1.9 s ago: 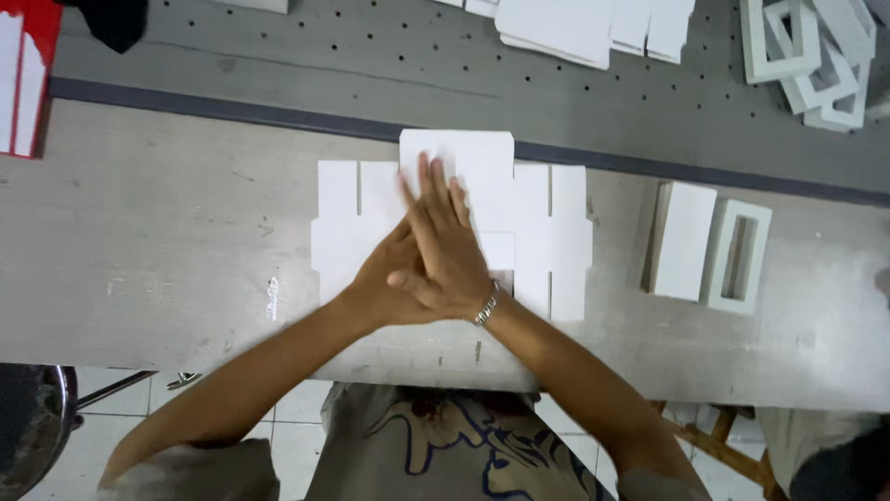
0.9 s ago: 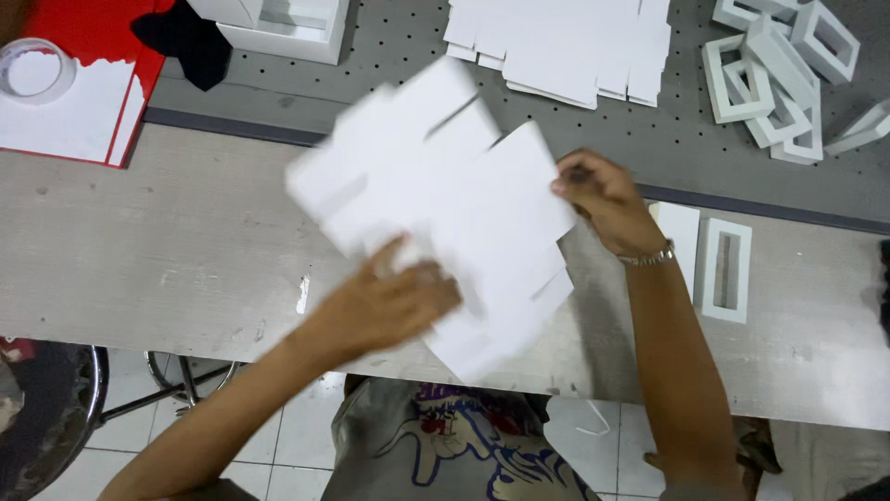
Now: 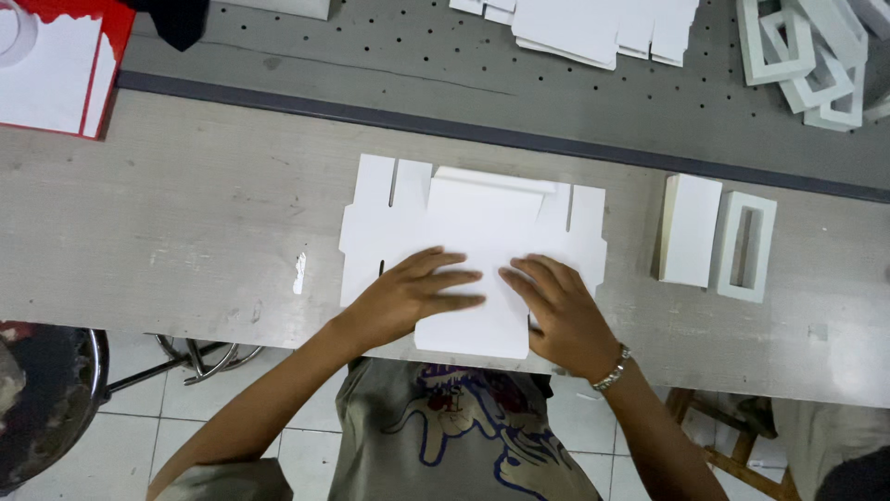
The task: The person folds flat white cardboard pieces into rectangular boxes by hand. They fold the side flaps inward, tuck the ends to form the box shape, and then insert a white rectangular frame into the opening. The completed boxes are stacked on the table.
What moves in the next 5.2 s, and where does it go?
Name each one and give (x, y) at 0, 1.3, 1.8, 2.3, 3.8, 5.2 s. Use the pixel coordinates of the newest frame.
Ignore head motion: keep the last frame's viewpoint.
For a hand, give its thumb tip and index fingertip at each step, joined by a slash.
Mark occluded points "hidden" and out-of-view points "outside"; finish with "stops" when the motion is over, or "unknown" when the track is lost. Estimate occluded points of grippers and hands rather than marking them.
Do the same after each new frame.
white die-cut cardboard box blank: (473, 244) (472, 241) (481, 231) (484, 225) (482, 214) (482, 211)
left hand: (436, 300)/(478, 303) (471, 335)/(466, 257) (439, 254)/(421, 187) (435, 312)/(451, 291) (459, 286)/(468, 257) (498, 300)/(494, 181)
right hand: (521, 315)/(501, 273) (473, 304)/(489, 258) (519, 259)/(553, 208) (512, 316)/(502, 295) (506, 292)/(509, 259) (466, 285)/(492, 187)

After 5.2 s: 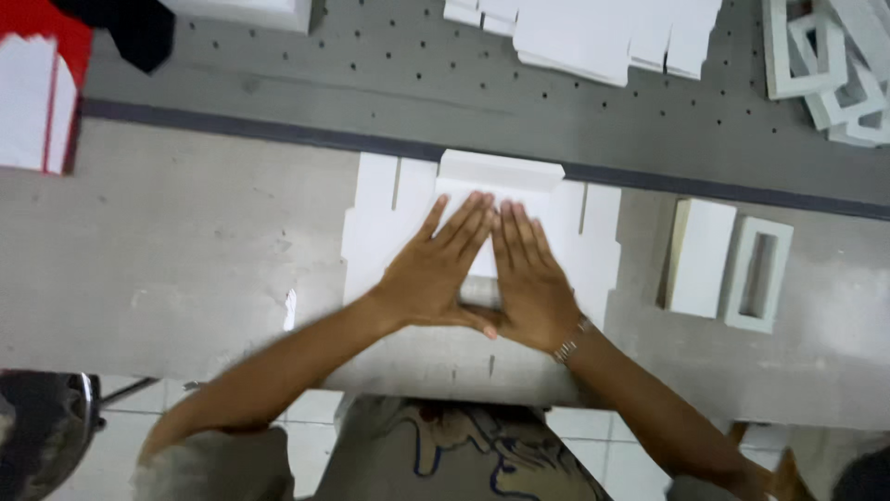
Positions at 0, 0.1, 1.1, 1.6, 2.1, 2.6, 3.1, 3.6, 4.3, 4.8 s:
white die-cut cardboard box blank: (481, 246) (480, 247) (516, 196) (496, 255) (486, 277) (493, 276) (486, 251) (485, 248) (489, 211) (493, 205)
left hand: (497, 345)/(494, 216) (498, 347)/(491, 217) (434, 328)/(443, 317) (453, 352)/(456, 291) (439, 409)/(465, 362) (439, 370)/(465, 338) (463, 299)/(478, 270) (469, 389)/(482, 312) (441, 312)/(453, 307) (455, 273)/(469, 252)
right hand: (464, 319)/(491, 220) (471, 324)/(490, 221) (630, 248)/(644, 230) (476, 390)/(478, 328) (489, 380)/(494, 327) (541, 369)/(517, 343) (516, 282)/(535, 262) (476, 363)/(477, 310) (517, 334)/(505, 312) (506, 283)/(520, 255)

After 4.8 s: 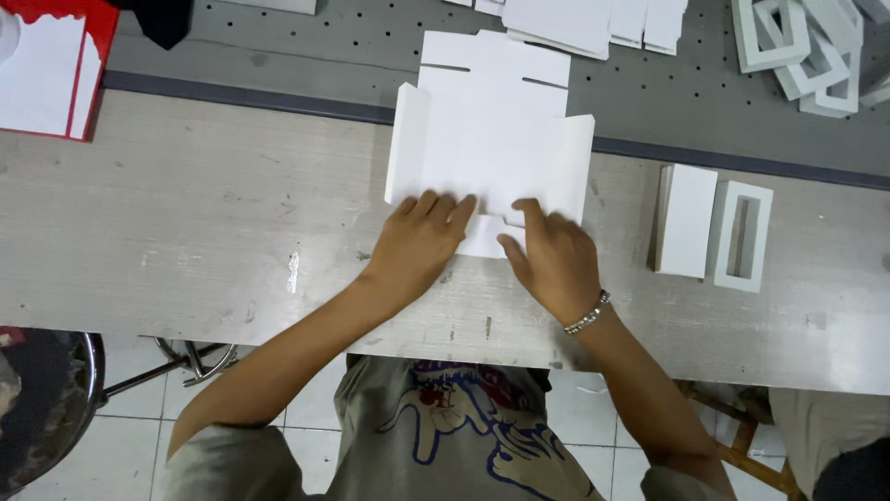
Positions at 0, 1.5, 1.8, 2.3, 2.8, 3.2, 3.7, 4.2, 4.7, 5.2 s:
white die-cut cardboard box blank: (489, 161) (481, 162) (482, 159) (479, 152) (494, 178) (467, 202) (464, 230) (467, 231) (467, 229) (474, 227)
left hand: (454, 228)/(467, 206) (452, 241)/(459, 225) (455, 200)/(464, 176) (490, 264)/(480, 152) (434, 236)/(441, 230) (399, 272)/(404, 262) (372, 275)/(380, 259) (380, 247)/(376, 219) (385, 244)/(378, 231) (411, 334)/(383, 223)
right hand: (504, 239)/(517, 210) (498, 245)/(489, 234) (491, 207)/(498, 177) (488, 198)/(483, 148) (491, 294)/(469, 265) (440, 279)/(419, 268) (411, 303)/(399, 258) (405, 251)/(416, 252) (397, 253)/(395, 248) (397, 307)/(386, 245)

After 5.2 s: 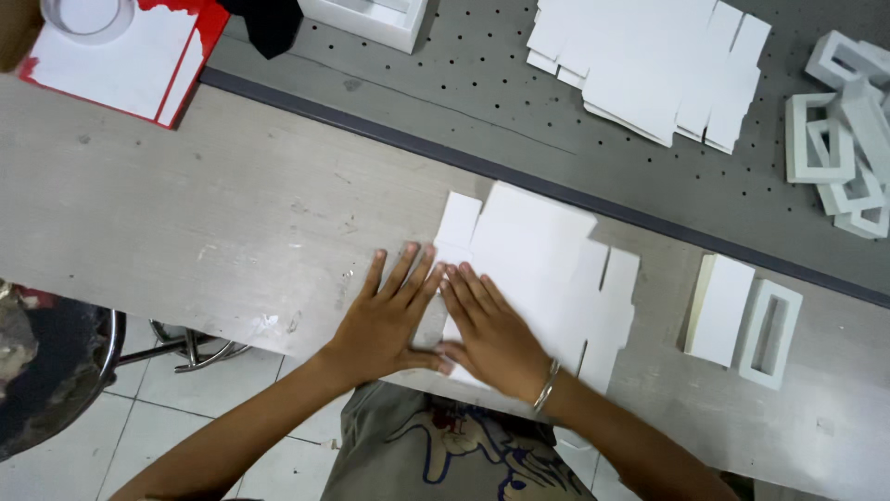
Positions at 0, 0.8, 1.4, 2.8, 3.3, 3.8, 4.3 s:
white die-cut cardboard box blank: (528, 285) (502, 302) (479, 269) (478, 263) (482, 263) (503, 274) (520, 284)
left hand: (449, 378)/(444, 266) (404, 267)/(420, 255) (514, 298)/(540, 297) (515, 294)/(535, 291) (521, 280)/(544, 274) (361, 230)/(332, 189) (414, 301)/(408, 269)
right hand: (437, 347)/(440, 285) (550, 202)/(538, 192) (547, 349)/(546, 325) (534, 329)/(536, 305) (531, 336)/(528, 301) (599, 299)/(610, 296) (502, 441)/(499, 344)

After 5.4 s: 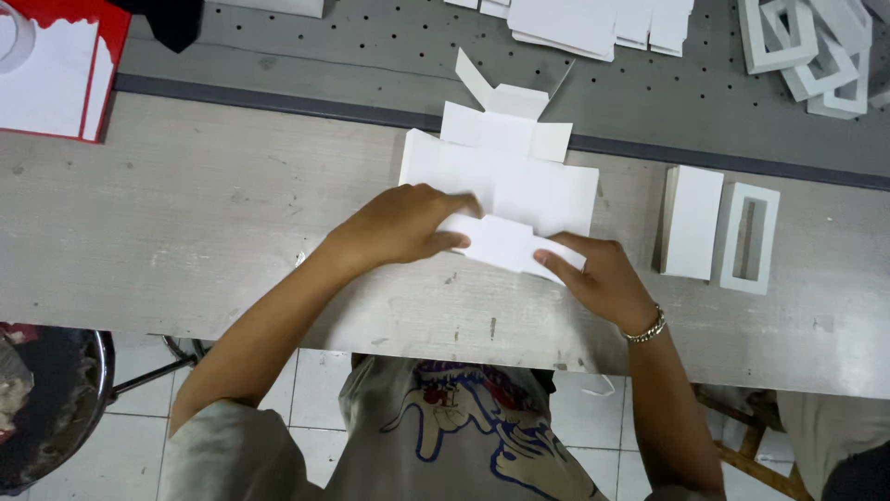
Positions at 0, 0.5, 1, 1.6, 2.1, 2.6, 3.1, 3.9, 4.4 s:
white die-cut cardboard box blank: (498, 195) (480, 196) (470, 198) (483, 206) (491, 202) (501, 192) stops
left hand: (460, 245)/(477, 217) (462, 292)/(478, 275) (483, 350)/(481, 278) (466, 307)/(469, 247) (456, 302)/(461, 275) (447, 232)/(445, 162) (466, 253)/(479, 246) (477, 259)/(482, 257) (486, 253)/(491, 228)
right hand: (546, 255)/(532, 252) (517, 285)/(508, 275) (494, 310)/(490, 266) (494, 309)/(513, 249) (516, 291)/(508, 278) (528, 228)/(534, 185) (500, 261)/(495, 249) (502, 273)/(496, 257) (503, 254)/(502, 236)

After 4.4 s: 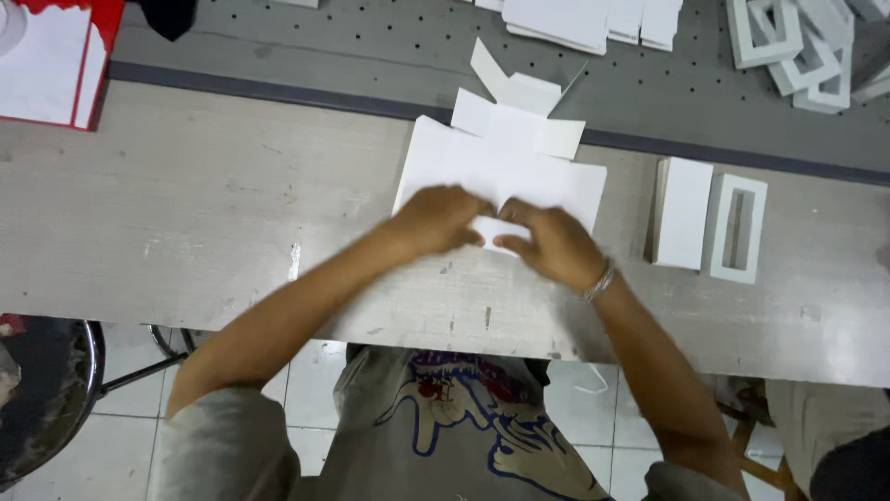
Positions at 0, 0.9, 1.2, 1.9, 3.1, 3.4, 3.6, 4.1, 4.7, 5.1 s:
white die-cut cardboard box blank: (501, 191) (496, 186) (497, 182) (484, 229) (467, 205) (469, 204) (469, 209) (469, 203) (470, 190) (470, 195)
left hand: (484, 245)/(488, 221) (499, 244)/(499, 174) (500, 265)/(500, 169) (437, 278)/(457, 252) (378, 290)/(410, 234) (375, 255)/(398, 236) (386, 256)/(407, 244) (387, 252)/(397, 232) (383, 240)/(394, 225) (390, 217)/(386, 173)
right hand: (500, 245)/(499, 228) (460, 271)/(501, 188) (449, 258)/(474, 176) (580, 176)/(587, 170) (545, 221)/(543, 219) (552, 225)/(554, 216) (535, 238)/(530, 236) (531, 290)/(527, 244) (434, 240)/(425, 228) (415, 213)/(421, 186)

